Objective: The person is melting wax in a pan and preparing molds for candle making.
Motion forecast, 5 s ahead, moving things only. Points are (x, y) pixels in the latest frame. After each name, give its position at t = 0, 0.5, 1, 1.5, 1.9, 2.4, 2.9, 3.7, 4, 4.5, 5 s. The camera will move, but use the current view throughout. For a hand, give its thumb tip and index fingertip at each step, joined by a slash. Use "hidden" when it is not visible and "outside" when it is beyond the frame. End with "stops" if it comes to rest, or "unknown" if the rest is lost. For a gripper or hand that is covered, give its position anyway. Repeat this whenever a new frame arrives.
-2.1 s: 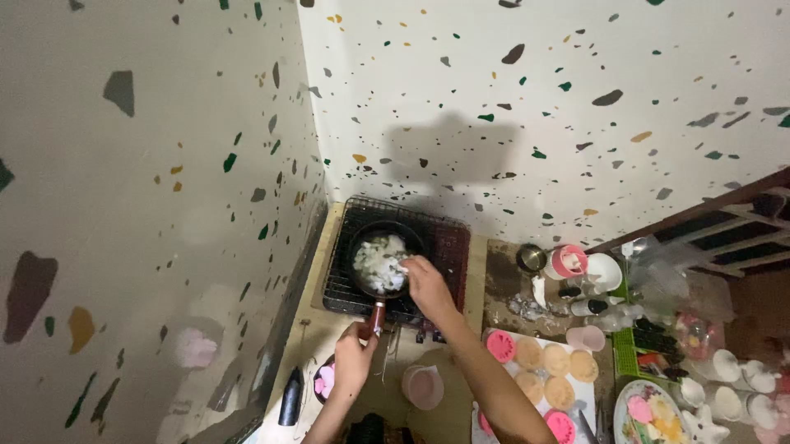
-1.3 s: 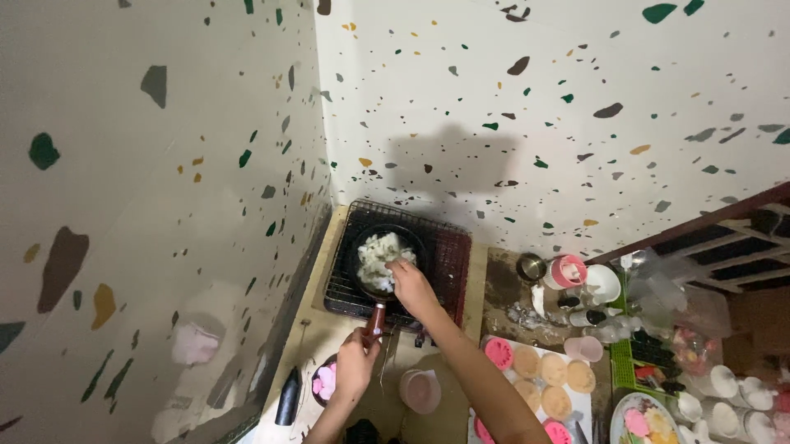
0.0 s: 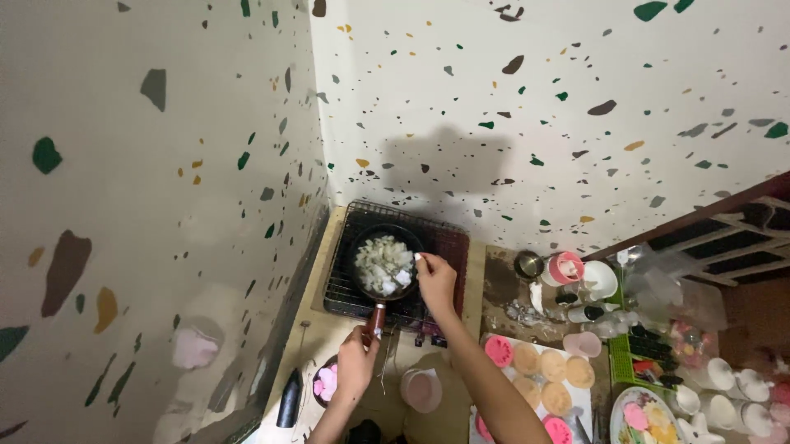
metal spoon: (411, 260) (391, 282) (409, 279) (418, 264) (400, 268) (409, 258) (390, 274) (408, 273) (406, 277) (414, 268) (398, 279)
left hand: (374, 338)/(368, 333) (374, 339)/(368, 332) (374, 340)/(367, 335) (375, 342)/(368, 337) (373, 345)/(365, 338) (370, 356)/(361, 346) (369, 362)/(367, 356) (378, 375)/(374, 363) (381, 370)/(374, 356) (382, 375)/(378, 366) (380, 373)/(377, 367)
right hand: (417, 258)/(417, 256) (404, 282)/(400, 273) (422, 282)/(420, 276) (426, 268)/(426, 259) (404, 273)/(403, 266) (417, 262)/(416, 252) (408, 270)/(406, 269) (419, 274)/(416, 269) (415, 277)/(414, 272) (426, 270)/(425, 263) (410, 278)/(408, 273)

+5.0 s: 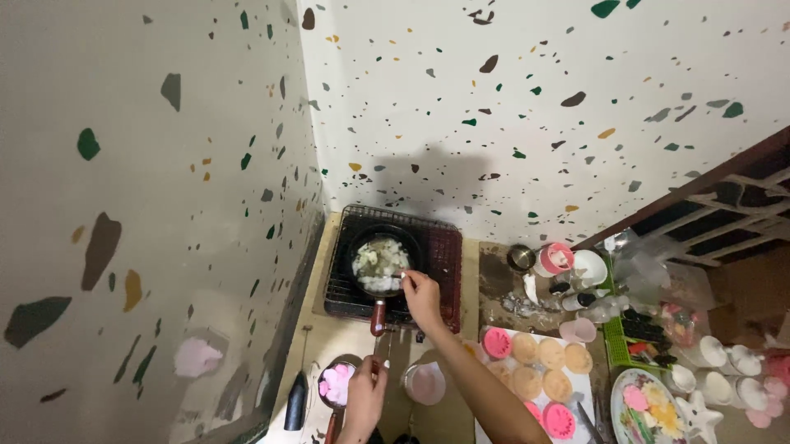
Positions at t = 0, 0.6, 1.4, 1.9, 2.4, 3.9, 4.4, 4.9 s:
metal spoon: (394, 276) (411, 270) (415, 264) (392, 282) (419, 257) (405, 292) (454, 328) (420, 385)
left hand: (382, 368)/(379, 363) (384, 371)/(382, 369) (390, 379)/(387, 374) (395, 383)/(393, 378) (399, 393)/(394, 390) (417, 430)/(412, 422) outside outside
right hand: (405, 274)/(403, 270) (419, 270)/(420, 265) (426, 271)/(427, 267) (400, 286)/(400, 280) (426, 264)/(428, 258) (409, 301)/(410, 291) (484, 332)/(477, 339) (431, 415)/(436, 392)

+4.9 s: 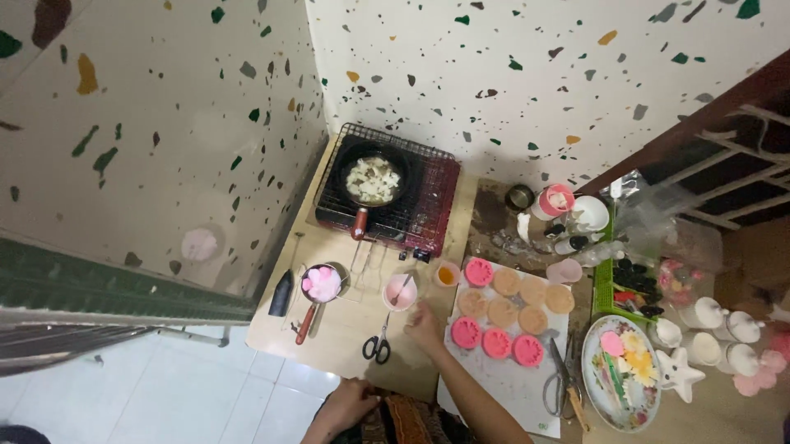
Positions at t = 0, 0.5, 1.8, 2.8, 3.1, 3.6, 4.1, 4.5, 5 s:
black-handled scissors: (378, 344) (350, 347) (343, 337) (335, 335) stops
left hand: (378, 401)/(370, 393) (353, 402)/(349, 390) (357, 348)/(340, 338) (344, 389)/(339, 373) (344, 395)/(338, 379) (337, 408)/(332, 392) (334, 412)/(330, 396) (347, 398)/(340, 387) (478, 351)/(479, 323)
right hand: (406, 323)/(414, 305) (347, 353)/(357, 347) (478, 329)/(479, 328) (499, 320)/(500, 309) (508, 302)/(510, 294) (501, 304)/(503, 296) (501, 308)/(501, 296) (517, 308)/(515, 309) (488, 334)/(476, 329)

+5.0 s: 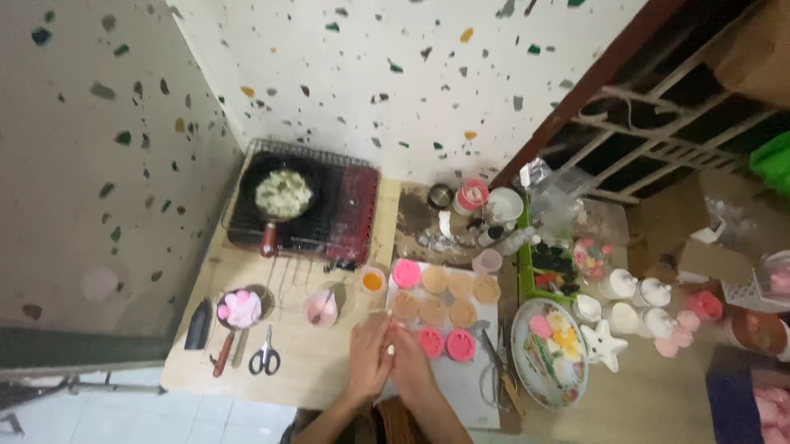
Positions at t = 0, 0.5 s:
left hand: (385, 349)/(383, 321) (311, 364)/(323, 360)
right hand: (394, 330)/(383, 327) (358, 295)/(377, 262)

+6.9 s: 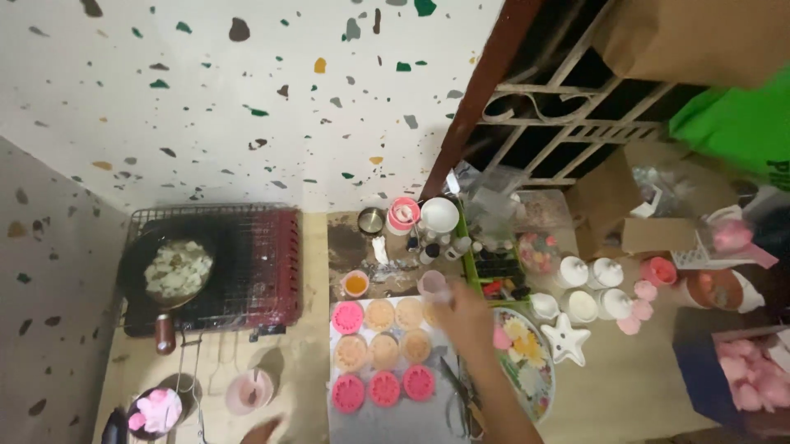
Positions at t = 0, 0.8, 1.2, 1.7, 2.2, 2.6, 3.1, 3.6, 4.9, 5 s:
clear bottle with white label: hidden outside (338, 410) (215, 369) (262, 329) (271, 338) (267, 346) (271, 369) (279, 393) (282, 388)
clear plastic pipette: hidden hidden hidden hidden (448, 263) (371, 269) (374, 322) (341, 354) (291, 338) (293, 335)
right hand: (434, 304)/(449, 292) outside/(365, 430) (445, 351)/(445, 337) (494, 271)/(506, 272) (472, 265)/(474, 258) (387, 270)/(386, 272) (421, 320)/(415, 309) (382, 350)/(379, 338) (292, 322)/(305, 327) (294, 318)/(306, 322)

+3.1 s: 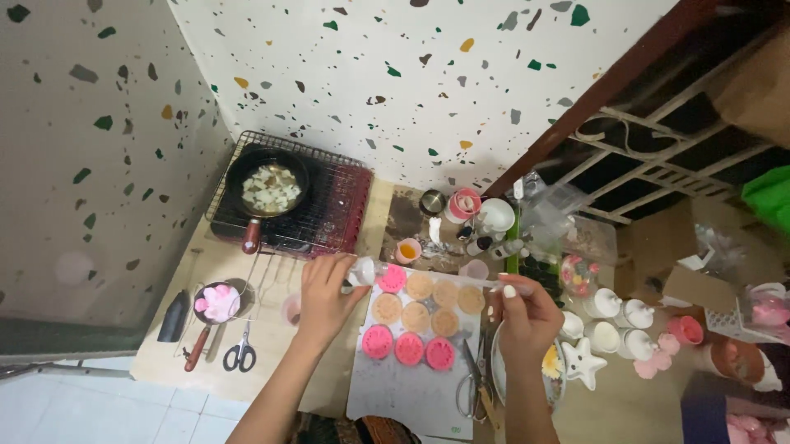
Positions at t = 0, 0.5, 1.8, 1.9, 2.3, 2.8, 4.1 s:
clear bottle with white label: (360, 273) (371, 290) (373, 311) (376, 308) (382, 290) (365, 254) (363, 278)
clear plastic pipette: (463, 281) (435, 296) (410, 265) (410, 264) (425, 241) (460, 232) (441, 242)
left hand: (366, 289)/(354, 259) (371, 305)/(364, 273) (377, 303)/(396, 291) (379, 302)/(398, 289) (386, 287)/(402, 274) (367, 265)/(371, 247) (367, 287)/(366, 270)
right hand: (508, 291)/(503, 280) (474, 303)/(472, 292) (417, 252)/(423, 261) (418, 249)/(423, 257) (437, 229)/(439, 233) (491, 229)/(485, 233) (455, 237)/(455, 238)

